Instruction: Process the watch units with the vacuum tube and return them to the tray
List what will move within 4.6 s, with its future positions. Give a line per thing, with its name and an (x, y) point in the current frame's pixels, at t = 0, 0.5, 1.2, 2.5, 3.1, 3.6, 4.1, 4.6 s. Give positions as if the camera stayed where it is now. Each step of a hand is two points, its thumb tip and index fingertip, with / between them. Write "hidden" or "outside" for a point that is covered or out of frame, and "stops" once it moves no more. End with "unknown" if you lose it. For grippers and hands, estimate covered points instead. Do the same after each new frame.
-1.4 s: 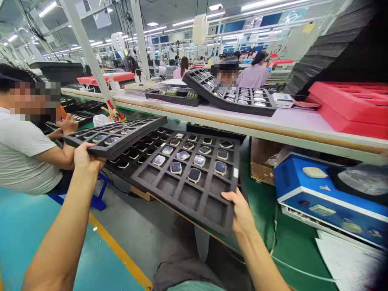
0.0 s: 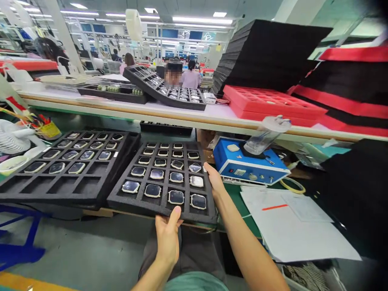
cream square watch unit: (198, 201) (203, 191) (211, 220) (208, 181) stops
thin translucent vacuum tube: (247, 216) (247, 216) (260, 208) (269, 203) (266, 205) stops
left hand: (180, 204)/(173, 201) (203, 202)/(208, 201) (204, 219)/(208, 214) (210, 185)/(208, 178) stops
right hand: (202, 160)/(199, 161) (260, 200)/(270, 201) (232, 202)/(226, 203) (227, 186)/(223, 183) (221, 187)/(219, 182) (221, 186)/(218, 181) (221, 186)/(219, 182) (222, 183)/(218, 180)

